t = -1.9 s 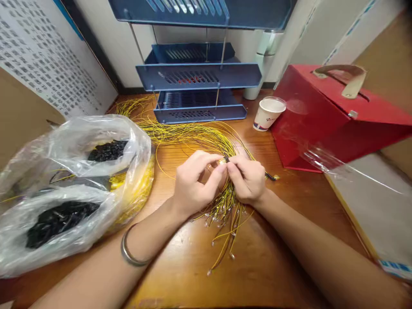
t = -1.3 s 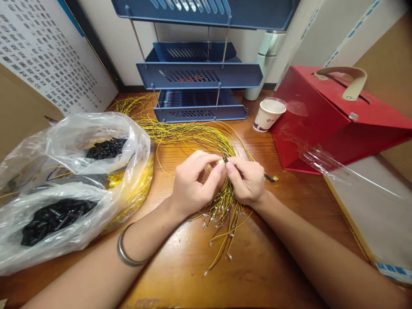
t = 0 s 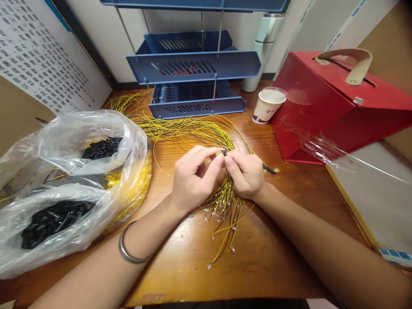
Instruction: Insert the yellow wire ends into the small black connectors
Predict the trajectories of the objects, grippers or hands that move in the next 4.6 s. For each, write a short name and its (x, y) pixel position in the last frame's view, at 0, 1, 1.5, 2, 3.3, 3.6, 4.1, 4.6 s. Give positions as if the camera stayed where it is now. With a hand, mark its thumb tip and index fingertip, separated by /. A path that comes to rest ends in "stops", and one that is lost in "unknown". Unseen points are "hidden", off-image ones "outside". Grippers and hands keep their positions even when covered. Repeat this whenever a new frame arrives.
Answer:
yellow wire with small black connector: (224, 153) (222, 163) (223, 157) (219, 156) (271, 148) (260, 155) (262, 157) (253, 153)
left hand: (221, 160)/(224, 154) (227, 165)/(210, 182) (221, 164)/(217, 176) (223, 163)/(216, 173) (222, 171)/(221, 176) (236, 187)/(221, 187) (242, 188)/(224, 185) (227, 182)/(224, 187)
right hand: (225, 161)/(223, 169) (222, 170)/(231, 183) (223, 164)/(227, 175) (222, 162)/(218, 163) (277, 150)/(273, 149) (264, 155)/(264, 150) (270, 161)/(265, 158) (253, 159)/(248, 155)

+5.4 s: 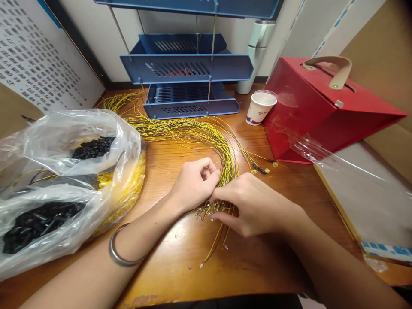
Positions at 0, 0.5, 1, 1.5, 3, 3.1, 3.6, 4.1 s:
long yellow and black wire pair: hidden (213, 206) (230, 172) (227, 168) (233, 157) (236, 158) (241, 155) (255, 155)
left hand: (219, 172)/(214, 179) (219, 175)/(213, 181) (224, 175)/(218, 182) (228, 171)/(220, 182) (225, 174)/(228, 185) (226, 174)/(229, 184) (226, 174)/(223, 187) (228, 176)/(228, 187)
right hand: (218, 213)/(219, 210) (223, 209)/(221, 214) (234, 175)/(235, 175) (232, 172)/(231, 172) (223, 175)/(219, 166) (226, 173)/(221, 172) (229, 163)/(227, 159) (246, 156)/(235, 158)

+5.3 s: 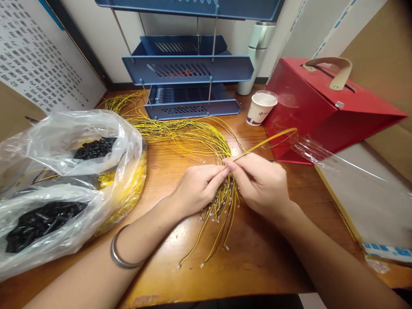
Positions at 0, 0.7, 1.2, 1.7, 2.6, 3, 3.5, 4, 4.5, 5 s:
long yellow and black wire pair: (239, 157) (243, 152) (236, 155) (248, 147) (255, 153) (256, 164) (266, 153) (260, 143) (273, 146) (274, 143)
left hand: (227, 174)/(221, 188) (226, 171)/(225, 184) (222, 169)/(223, 182) (222, 165)/(223, 176) (217, 162)/(219, 170) (219, 166)/(218, 176) (221, 168)/(223, 175) (221, 166)/(219, 176) stops
right hand: (230, 166)/(227, 172) (235, 159)/(235, 165) (225, 166)/(224, 169) (241, 153)/(240, 154) (222, 168)/(223, 156) (223, 166)/(218, 163) (239, 152)/(237, 169) (218, 167)/(219, 157) (257, 143)/(254, 144) (263, 142)/(253, 150)

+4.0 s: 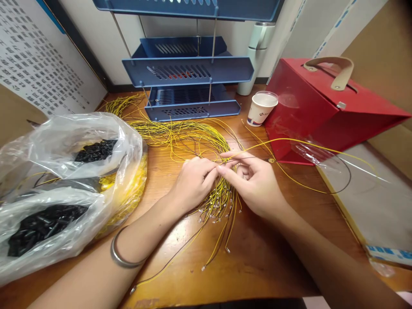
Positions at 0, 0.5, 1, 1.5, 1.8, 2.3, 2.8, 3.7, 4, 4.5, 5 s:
long yellow and black wire pair: (261, 144) (273, 148) (275, 145) (278, 143) (275, 142) (275, 140) (277, 140) (269, 142) stops
left hand: (221, 168)/(220, 177) (221, 166)/(217, 178) (223, 168)/(220, 177) (233, 177)/(230, 160) (229, 172)/(223, 168) (223, 163)/(225, 169) (224, 167)/(228, 175) (228, 170)/(227, 178) (228, 171)/(231, 178) (224, 167)/(228, 177) (224, 167)/(226, 170)
right hand: (219, 169)/(219, 159) (257, 145)/(254, 146) (263, 144)/(253, 152) (264, 140)/(254, 150) (262, 138)/(252, 150) (263, 135)/(256, 150) (264, 136)/(257, 150) (258, 139)/(246, 147) (223, 166)/(224, 168) (228, 158)/(228, 169) (230, 156)/(232, 167)

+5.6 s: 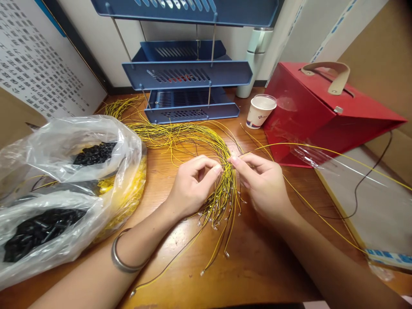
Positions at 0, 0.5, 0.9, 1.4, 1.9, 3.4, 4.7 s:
left hand: (222, 169)/(221, 177) (219, 165)/(220, 183) (211, 161)/(217, 172) (224, 170)/(229, 175) (224, 170)/(225, 175) (222, 172)/(220, 176) (211, 159)/(215, 183)

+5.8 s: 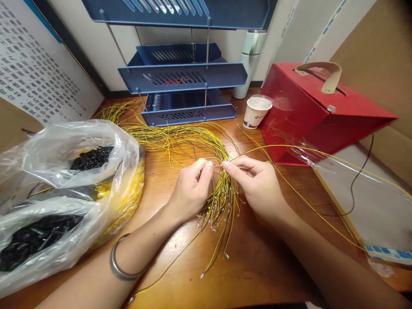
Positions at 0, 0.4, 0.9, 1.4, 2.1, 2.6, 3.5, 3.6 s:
left hand: (213, 164)/(206, 182) (208, 159)/(201, 187) (220, 170)/(220, 176) (211, 164)/(206, 184) (206, 158)/(211, 163) (221, 169)/(221, 173) (224, 174)/(226, 179) (225, 175)/(226, 179)
right hand: (222, 165)/(224, 173) (224, 164)/(225, 171) (225, 163)/(225, 172) (222, 167)/(222, 173) (224, 163)/(225, 171) (226, 162)/(226, 171) stops

